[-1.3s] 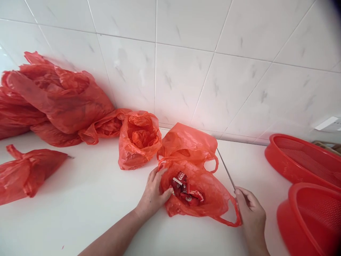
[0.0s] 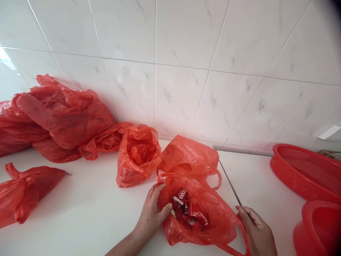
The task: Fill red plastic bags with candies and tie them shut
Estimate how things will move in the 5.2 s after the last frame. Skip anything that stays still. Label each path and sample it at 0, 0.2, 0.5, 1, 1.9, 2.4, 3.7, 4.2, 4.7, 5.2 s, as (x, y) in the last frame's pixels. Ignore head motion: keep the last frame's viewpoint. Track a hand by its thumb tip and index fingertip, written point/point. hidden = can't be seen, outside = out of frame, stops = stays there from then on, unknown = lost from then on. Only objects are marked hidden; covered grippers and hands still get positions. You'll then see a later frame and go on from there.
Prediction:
red plastic bag: (197, 215) (199, 215) (198, 214) (199, 214) (203, 202) (204, 226) (209, 227) (208, 229) (200, 219) (201, 225)
left hand: (169, 203)/(167, 185) (168, 201)/(166, 184) (164, 198)/(154, 177) (169, 189)/(166, 181) (162, 168)/(160, 174) (188, 190)/(184, 179) (194, 187)/(190, 195) (190, 204)/(192, 209) (174, 246)/outside (191, 244)/(191, 206)
right hand: (239, 208)/(237, 210) (238, 209)/(235, 210) (248, 215)/(236, 211) unknown

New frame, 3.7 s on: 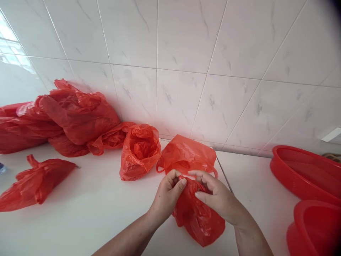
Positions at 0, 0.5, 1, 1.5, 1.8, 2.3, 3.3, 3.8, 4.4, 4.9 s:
red plastic bag: (199, 215) (199, 217) (194, 211) (194, 215) (188, 220) (89, 185) (67, 180) stops
red plastic bag: (188, 156) (188, 156) (188, 156) (188, 156) (188, 156) (188, 156) (185, 157) (197, 203) (203, 192) (179, 182)
left hand: (187, 179)/(183, 186) (184, 194)/(185, 198) (168, 229)/(170, 240) (183, 230)/(184, 197) (172, 235)/(183, 224) (78, 192)/(85, 176) (168, 178)/(167, 162) (166, 176)/(166, 160) (189, 224)/(181, 182) (170, 182)/(170, 186)
right hand: (198, 190)/(188, 174) (199, 192)/(187, 179) (210, 177)/(206, 173) (221, 172)/(219, 172) (218, 176)/(217, 173) (210, 176)/(210, 173) (191, 170)/(189, 171) (219, 209)/(216, 209) (214, 186)/(204, 186) (190, 202)/(186, 187)

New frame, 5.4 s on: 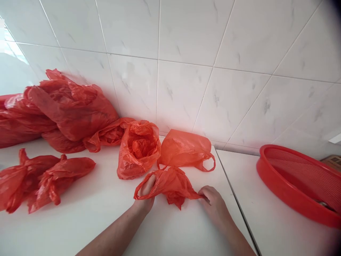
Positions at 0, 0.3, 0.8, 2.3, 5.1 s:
red plastic bag: (170, 185) (189, 188) (177, 197) (167, 231) (188, 218)
left hand: (160, 175)/(158, 183) (161, 173)/(162, 175) (166, 178)/(169, 179) (168, 230)/(173, 210) (155, 193)/(158, 188)
right hand: (202, 197)/(199, 197) (228, 186)/(227, 190) (194, 214)/(191, 201) unknown

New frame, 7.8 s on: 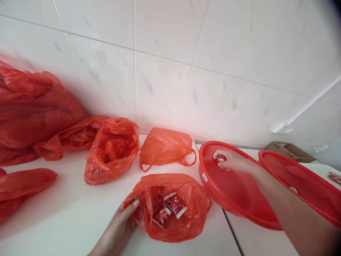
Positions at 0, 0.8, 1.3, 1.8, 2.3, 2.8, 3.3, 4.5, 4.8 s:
red plastic bag: (170, 208) (171, 208) (167, 209) (179, 206) (174, 202) hidden (172, 255) (170, 216) (170, 222)
left hand: (141, 199)/(146, 190) (141, 201)/(147, 191) (139, 201)/(146, 196) (150, 173)/(153, 169) (133, 167)/(136, 149) (162, 175)/(152, 176) (172, 198)/(177, 196) (150, 248)/outside (161, 249)/(158, 215)

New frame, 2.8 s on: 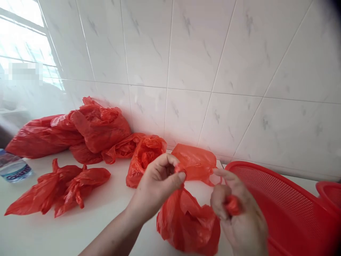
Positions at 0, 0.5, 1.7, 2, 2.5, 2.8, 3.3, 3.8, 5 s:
red plastic bag: (189, 222) (194, 231) (193, 222) (193, 228) (168, 224) (112, 217) (105, 188) (107, 180) (110, 180)
red plastic bag: (194, 161) (194, 161) (194, 161) (194, 161) (194, 161) (194, 161) (194, 161) (194, 161) (213, 228)
left hand: (187, 174)/(181, 174) (195, 201)/(199, 201) (175, 247)/(173, 249) (185, 249)/(182, 219) (147, 240)/(164, 228) (94, 215)/(111, 203) (105, 203)/(99, 182) (123, 181)/(115, 170) (175, 213)/(186, 191)
right hand: (231, 182)/(215, 173) (200, 179)/(187, 183) (202, 182)/(196, 180) (198, 181)/(197, 185) (197, 190)/(197, 191) (196, 189)/(197, 191) (194, 188)/(196, 191) (196, 184)/(197, 180) unknown

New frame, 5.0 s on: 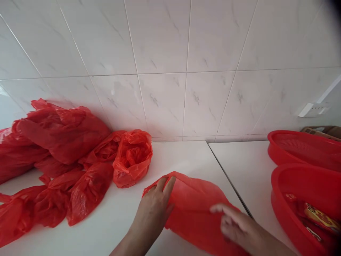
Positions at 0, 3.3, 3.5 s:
red plastic bag: (197, 210) (186, 191) (183, 193)
handful of red and yellow candy packets: (319, 218) (236, 182) (188, 187)
left hand: (166, 202)/(175, 179) (157, 186)/(157, 174) (157, 187)/(157, 175)

